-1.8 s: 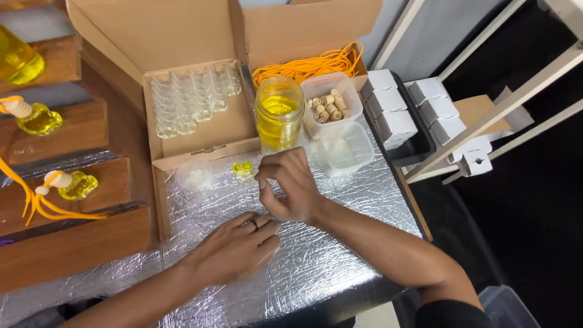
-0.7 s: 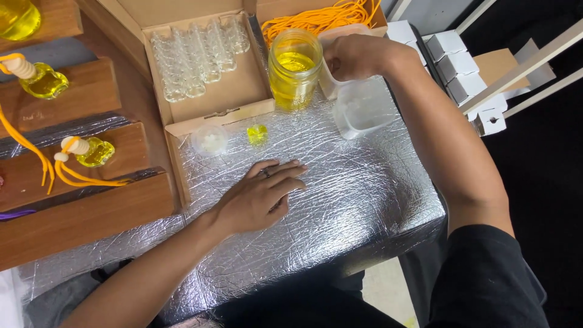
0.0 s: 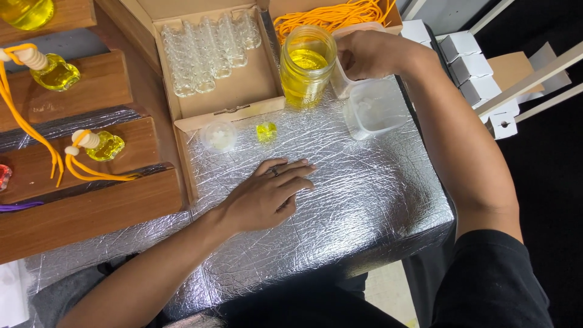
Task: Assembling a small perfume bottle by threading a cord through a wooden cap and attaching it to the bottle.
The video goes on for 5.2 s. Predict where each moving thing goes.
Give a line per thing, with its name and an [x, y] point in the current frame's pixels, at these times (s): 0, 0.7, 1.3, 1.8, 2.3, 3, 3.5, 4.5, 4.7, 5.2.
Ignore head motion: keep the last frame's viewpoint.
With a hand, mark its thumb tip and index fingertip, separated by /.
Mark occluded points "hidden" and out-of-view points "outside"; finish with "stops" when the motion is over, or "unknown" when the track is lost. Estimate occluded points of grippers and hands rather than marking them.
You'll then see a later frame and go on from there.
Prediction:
ribbed wooden cap: hidden hidden hidden [340, 94] [288, 157] [287, 164] [287, 162] [287, 151] [290, 149] [280, 168]
left hand: [297, 199]/[314, 188] [297, 199]/[314, 189] [297, 198]/[314, 187] [298, 196]/[310, 187] [280, 171]/[279, 157] [281, 169]/[281, 162] [286, 170]/[282, 161] [278, 160]/[280, 147] [273, 157]/[274, 144] [275, 158]/[273, 143]
right hand: [351, 75]/[328, 62] [350, 63]/[350, 56] [357, 52]/[352, 50] [348, 91]/[335, 91] [295, 151]/[286, 148] [291, 157]/[285, 157] [293, 157]/[286, 156] [288, 157]/[287, 145] [289, 155]/[288, 144] [288, 167]/[295, 158]

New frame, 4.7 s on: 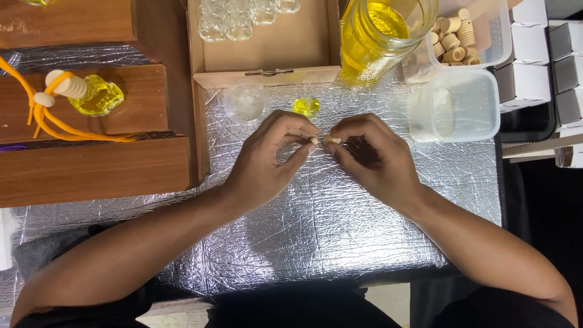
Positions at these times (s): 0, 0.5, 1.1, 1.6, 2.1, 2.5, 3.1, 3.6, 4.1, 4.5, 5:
ribbed wooden cap: [332, 140] [313, 161] [313, 161] [318, 160] [321, 153] [325, 154] [324, 154] [324, 151] [324, 153] stops
small wooden bead: [314, 140] [321, 147] [331, 126] [321, 123] [322, 115] stops
left hand: [307, 146]/[313, 130] [311, 150]/[313, 130] [311, 175]/[315, 150] [314, 174]/[320, 155] [314, 163]/[321, 140] [318, 159]/[322, 149] [316, 162]/[325, 148] [321, 165]/[319, 143] [320, 158]/[332, 147] [320, 158]/[333, 153] [320, 158]/[332, 153]
right hand: [328, 147]/[332, 135] [323, 162]/[336, 154] [335, 132]/[334, 126] [324, 125]/[324, 122] [329, 162]/[327, 144] [328, 162]/[328, 145] [330, 161]/[329, 143] [331, 159]/[325, 148] [420, 179]/[414, 164] outside outside

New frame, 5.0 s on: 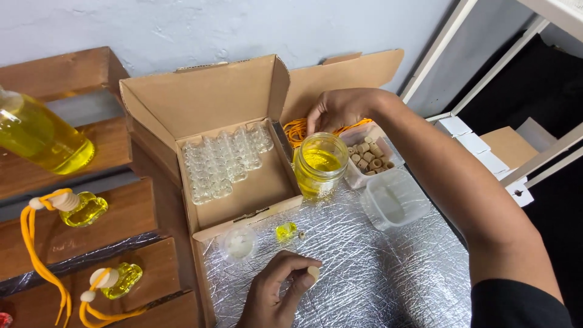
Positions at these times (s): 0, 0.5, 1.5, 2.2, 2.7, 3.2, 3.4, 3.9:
ribbed wooden cap: [312, 272] [316, 275] [311, 272] [297, 266] [294, 261] [301, 263] stops
orange cord: hidden [308, 96] [351, 216] [374, 284] [372, 247] [367, 240] stops
left hand: [310, 274]/[319, 266] [313, 279]/[321, 269] [309, 277]/[317, 266] [294, 271]/[304, 260] [287, 263]/[298, 252] [300, 267]/[305, 256] [303, 269]/[307, 258] [305, 273]/[307, 255]
right hand: [319, 139]/[312, 144] [324, 84]/[322, 85] [393, 284]/[341, 282] [336, 270]/[334, 259] [307, 270]/[313, 269] [322, 275]/[323, 269] stops

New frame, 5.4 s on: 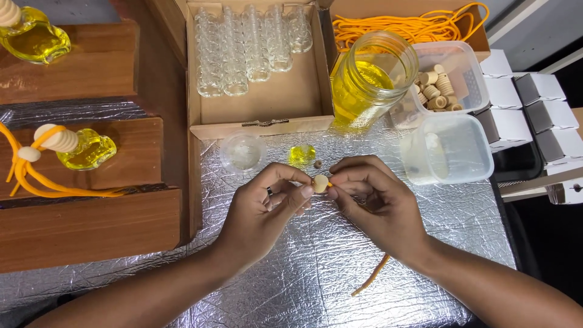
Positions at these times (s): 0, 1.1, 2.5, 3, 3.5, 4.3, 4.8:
ribbed wooden cap: [320, 184] [327, 196] [336, 188] [334, 192] [331, 193] [332, 194] [337, 186]
orange cord: [386, 258] [403, 188] [367, 192] [363, 193] [358, 195] [345, 191] [369, 191]
left hand: [308, 195]/[310, 187] [302, 199]/[304, 201] [308, 228]/[326, 187] [308, 198]/[323, 189] [315, 207]/[321, 191] [313, 200]/[321, 192] [312, 209]/[329, 182]

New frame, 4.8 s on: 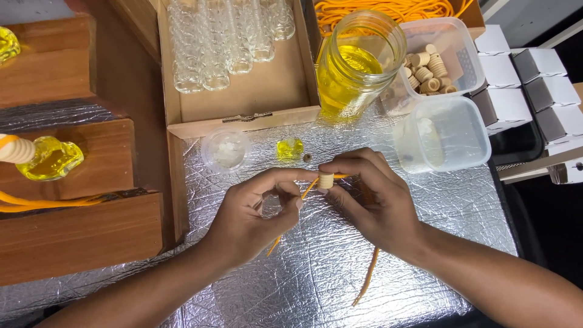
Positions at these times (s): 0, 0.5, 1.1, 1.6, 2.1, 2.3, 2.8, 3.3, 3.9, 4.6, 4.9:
ribbed wooden cap: [325, 180] [319, 193] [321, 189] [329, 179] [326, 182] [329, 177] [320, 193] [322, 188] [311, 198] [305, 186] [306, 185]
orange cord: [359, 184] [333, 189] [351, 189] [346, 180] [342, 180] [344, 177] [335, 190] [334, 185] [323, 195] [294, 186] [296, 183]
left hand: [300, 206]/[316, 177] [298, 197]/[307, 189] [303, 208]/[311, 185] [297, 221]/[318, 174] [305, 205]/[314, 179] [307, 212]/[318, 174] [300, 202]/[308, 194] [305, 206]/[312, 185] [307, 207]/[311, 195] [300, 198]/[301, 181] [300, 198]/[304, 179]
right hand: [325, 192]/[325, 168] [317, 206]/[315, 183] [321, 199]/[320, 178] [326, 191]/[328, 166] [324, 193]/[324, 170] [326, 190]/[327, 164] [317, 205]/[315, 181] [321, 199]/[319, 176] [311, 213]/[309, 186] [314, 203]/[312, 190] [315, 203]/[314, 186]

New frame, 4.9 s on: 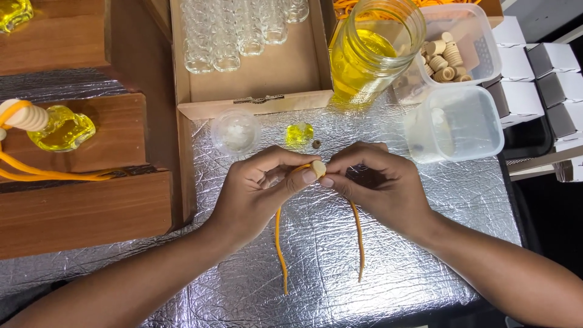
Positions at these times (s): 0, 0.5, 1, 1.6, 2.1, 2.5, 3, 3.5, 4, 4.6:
ribbed wooden cap: [318, 169] [322, 184] [319, 195] [322, 182] [332, 171] [343, 152] [346, 147] [347, 138] [351, 131] [343, 129]
orange cord: [308, 167] [312, 181] [311, 194] [315, 182] [324, 168] [334, 151] [338, 148] [338, 143] [345, 134] [337, 131]
left hand: [312, 181]/[316, 162] [301, 168]/[318, 167] [311, 191]/[323, 178] [311, 184]/[327, 178] [319, 195]/[334, 197] [326, 206]/[350, 200] [337, 240]/[352, 232] [337, 282]/[340, 271] [340, 292]/[333, 282] [345, 286]/[346, 286]
right hand: [326, 187]/[326, 170] [323, 200]/[324, 171] [322, 211]/[321, 185] [332, 199]/[324, 169] [342, 173]/[337, 162] [352, 154]/[349, 142] [351, 138]/[350, 132] [355, 132]/[356, 130] [360, 122]/[359, 124] [349, 128]/[347, 118]

